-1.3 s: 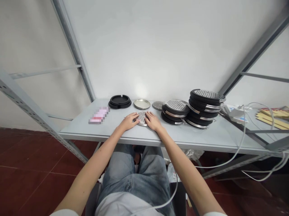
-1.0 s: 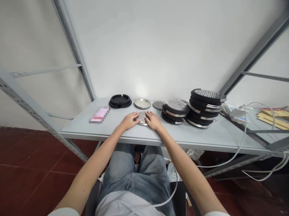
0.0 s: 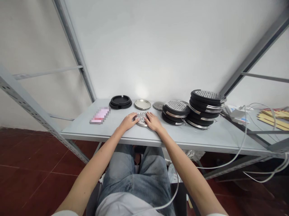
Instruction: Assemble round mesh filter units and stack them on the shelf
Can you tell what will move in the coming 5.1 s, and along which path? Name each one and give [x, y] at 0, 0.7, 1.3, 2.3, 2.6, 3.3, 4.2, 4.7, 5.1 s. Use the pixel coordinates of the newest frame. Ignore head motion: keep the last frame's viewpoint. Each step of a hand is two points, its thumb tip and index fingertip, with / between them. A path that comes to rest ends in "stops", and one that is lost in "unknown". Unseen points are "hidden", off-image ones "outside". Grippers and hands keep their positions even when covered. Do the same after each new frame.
left hand: [139, 118]/[139, 114] [140, 121]/[138, 111] [141, 124]/[139, 115] [138, 117]/[138, 112] [139, 119]/[137, 112] [141, 125]/[141, 117] [140, 122]/[139, 113] [139, 121]/[139, 114] [137, 116]/[137, 112]
right hand: [144, 118]/[145, 113] [151, 112]/[147, 116] [145, 118]/[147, 112] [144, 118]/[145, 113] [144, 119]/[145, 114] [146, 117]/[147, 112] [149, 113]/[145, 114] [149, 113]/[145, 115] [146, 116]/[147, 112]

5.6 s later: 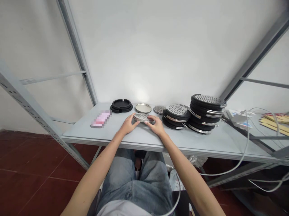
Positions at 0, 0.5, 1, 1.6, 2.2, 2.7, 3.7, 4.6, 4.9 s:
round black plastic holder: [121, 104] [121, 104] [121, 104] [121, 104] [121, 104] [123, 103] [133, 108] [141, 118] [144, 117]
left hand: [139, 121]/[136, 113] [139, 122]/[137, 115] [140, 124]/[138, 116] [140, 127]/[139, 118] [127, 109]/[125, 101] [125, 108]/[124, 105] [127, 116]/[131, 114] [129, 122]/[133, 121] [138, 128]/[146, 124]
right hand: [145, 122]/[147, 118] [144, 123]/[146, 118] [144, 124]/[146, 118] [150, 121]/[148, 119] [151, 121]/[149, 121] [151, 120]/[149, 119] [151, 118]/[149, 118] [151, 117]/[150, 116] [155, 115]/[154, 113]

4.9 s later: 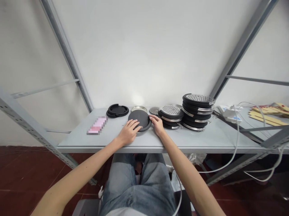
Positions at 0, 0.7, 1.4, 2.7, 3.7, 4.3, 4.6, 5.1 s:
round perforated metal mesh unit: hidden [140, 123] [143, 117] [140, 122] stops
round black plastic holder: [139, 121] [129, 111] [121, 123] [133, 125] [134, 124] [135, 124] [137, 124] [137, 124]
left hand: [135, 132]/[142, 127] [126, 123]/[129, 120] [118, 130]/[120, 128] [130, 121]/[132, 118] [135, 128]/[134, 119] [136, 131]/[134, 120] stops
right hand: [150, 118]/[149, 116] [143, 125]/[143, 119] [146, 120]/[146, 117] [141, 128]/[141, 124] [148, 122]/[147, 120] [146, 124]/[146, 120] stops

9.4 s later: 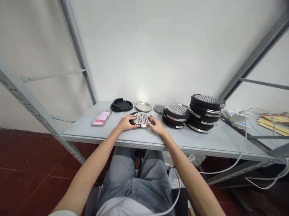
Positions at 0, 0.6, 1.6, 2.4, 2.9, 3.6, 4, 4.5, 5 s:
left hand: [139, 126]/[138, 118] [140, 127]/[139, 118] [138, 123]/[135, 114] stops
right hand: [147, 123]/[148, 116] [146, 125]/[148, 116] [151, 118]/[150, 117] [151, 117]/[149, 117] [151, 118]/[148, 118] [151, 120]/[150, 118] [151, 120]/[150, 118] [146, 124]/[150, 116] [146, 124]/[150, 114]

